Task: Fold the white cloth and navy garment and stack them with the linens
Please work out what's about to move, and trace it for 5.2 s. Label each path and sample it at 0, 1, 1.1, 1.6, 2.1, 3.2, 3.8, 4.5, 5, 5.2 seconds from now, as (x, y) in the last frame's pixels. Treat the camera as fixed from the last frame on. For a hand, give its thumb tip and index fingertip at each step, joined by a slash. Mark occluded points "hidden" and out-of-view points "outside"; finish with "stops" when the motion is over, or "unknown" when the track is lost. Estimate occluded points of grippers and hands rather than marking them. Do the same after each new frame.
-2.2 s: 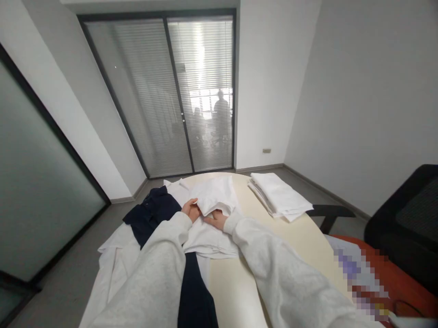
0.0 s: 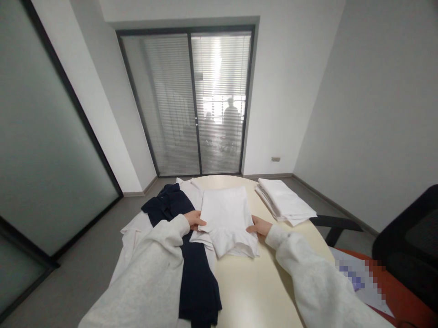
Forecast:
left hand: (206, 224)/(209, 217) (206, 219)/(201, 196) (207, 216)/(209, 206) (203, 213)/(205, 208) (202, 234)/(204, 228) (212, 202)/(211, 203) (221, 199)/(221, 192) (220, 202)/(216, 194) (210, 198)/(203, 197) (205, 204)/(197, 203)
right hand: (247, 231)/(239, 218) (243, 223)/(241, 218) (246, 218)/(242, 215) (243, 219)/(240, 215) (248, 233)/(258, 240) (229, 208)/(229, 196) (223, 199)/(224, 193) (225, 219)/(224, 206) (238, 213)/(237, 214) (237, 207)/(243, 204)

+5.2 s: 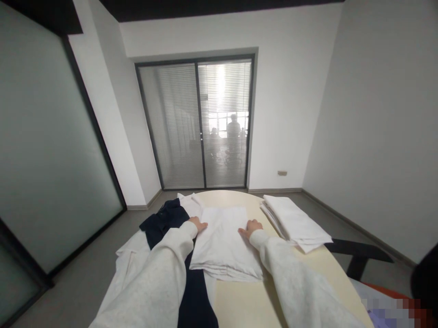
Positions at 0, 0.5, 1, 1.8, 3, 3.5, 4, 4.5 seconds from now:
left hand: (207, 223)/(198, 222) (209, 228)/(208, 224) (204, 226)/(203, 214) (204, 227)/(206, 217) (203, 228)/(203, 226) (206, 220)/(209, 220) (219, 255)/(224, 231) (217, 266)/(222, 231)

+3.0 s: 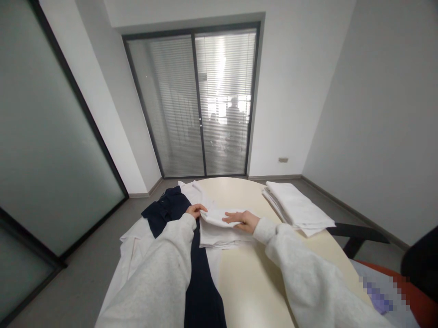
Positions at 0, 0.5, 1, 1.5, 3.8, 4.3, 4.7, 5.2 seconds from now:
white cloth garment: (223, 225) (222, 226) (228, 233) (226, 233) (234, 206) (300, 189) (299, 193) (297, 198)
left hand: (205, 215)/(205, 212) (208, 207)/(212, 207) (222, 239)/(226, 217) (220, 250)/(225, 217) (207, 201)/(205, 197) (210, 203)/(209, 199) stops
right hand: (232, 229)/(221, 225) (231, 222)/(225, 216) (231, 244)/(226, 217) (231, 246)/(227, 217) (251, 209)/(254, 199) (308, 197)/(322, 198) unknown

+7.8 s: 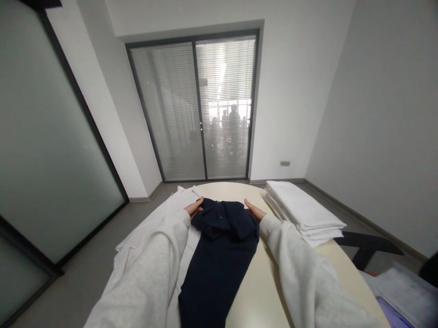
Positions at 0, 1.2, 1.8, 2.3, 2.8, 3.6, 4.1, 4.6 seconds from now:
navy collared shirt: (220, 252) (222, 241) (226, 249) (227, 242) (225, 246) (225, 254) (232, 261) (225, 257)
left hand: (205, 200)/(206, 209) (214, 210)/(208, 211) (202, 215)/(198, 219) (213, 212)/(212, 209) (178, 195)/(175, 192) (213, 228)/(213, 231) (190, 218)/(184, 218) (196, 212)/(194, 208)
right hand: (240, 202)/(238, 213) (241, 211)/(246, 202) (230, 220)/(233, 209) (242, 207)/(242, 207) (247, 200)/(250, 192) (229, 229)/(227, 227) (251, 235)/(269, 246) (199, 245)/(205, 235)

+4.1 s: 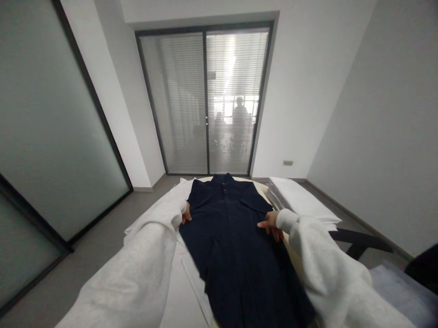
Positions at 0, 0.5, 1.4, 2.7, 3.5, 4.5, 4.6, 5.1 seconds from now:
navy collared shirt: (234, 244) (227, 241) (233, 222) (228, 229) (232, 230) (223, 230) stops
left hand: (196, 206)/(191, 205) (202, 201)/(199, 198) (187, 176)/(194, 176) (193, 193)/(192, 200) (214, 201)/(213, 198) (205, 197)/(206, 200) (205, 197)/(206, 200) (211, 197)/(212, 196)
right hand: (253, 223)/(269, 234) (205, 229)/(210, 221) (194, 248)/(189, 235) (223, 254)/(234, 275) (212, 267)/(223, 278) (222, 194)/(223, 197) (223, 195)/(224, 196) (224, 197)/(223, 185)

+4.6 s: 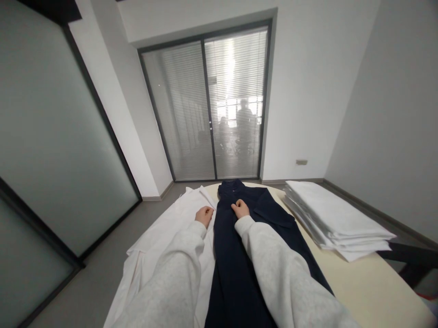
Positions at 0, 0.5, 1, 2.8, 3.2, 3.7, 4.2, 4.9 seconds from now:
navy collared shirt: (236, 251) (238, 252) (240, 258) (250, 255) (240, 253) (249, 261) (248, 261) (243, 261)
left hand: (213, 210)/(213, 213) (219, 210)/(220, 208) (222, 241)/(214, 243) (234, 230)/(236, 219) stops
right hand: (233, 205)/(234, 207) (234, 208)/(233, 194) (226, 212)/(224, 204) (279, 210)/(281, 207) (247, 216)/(244, 208) unknown

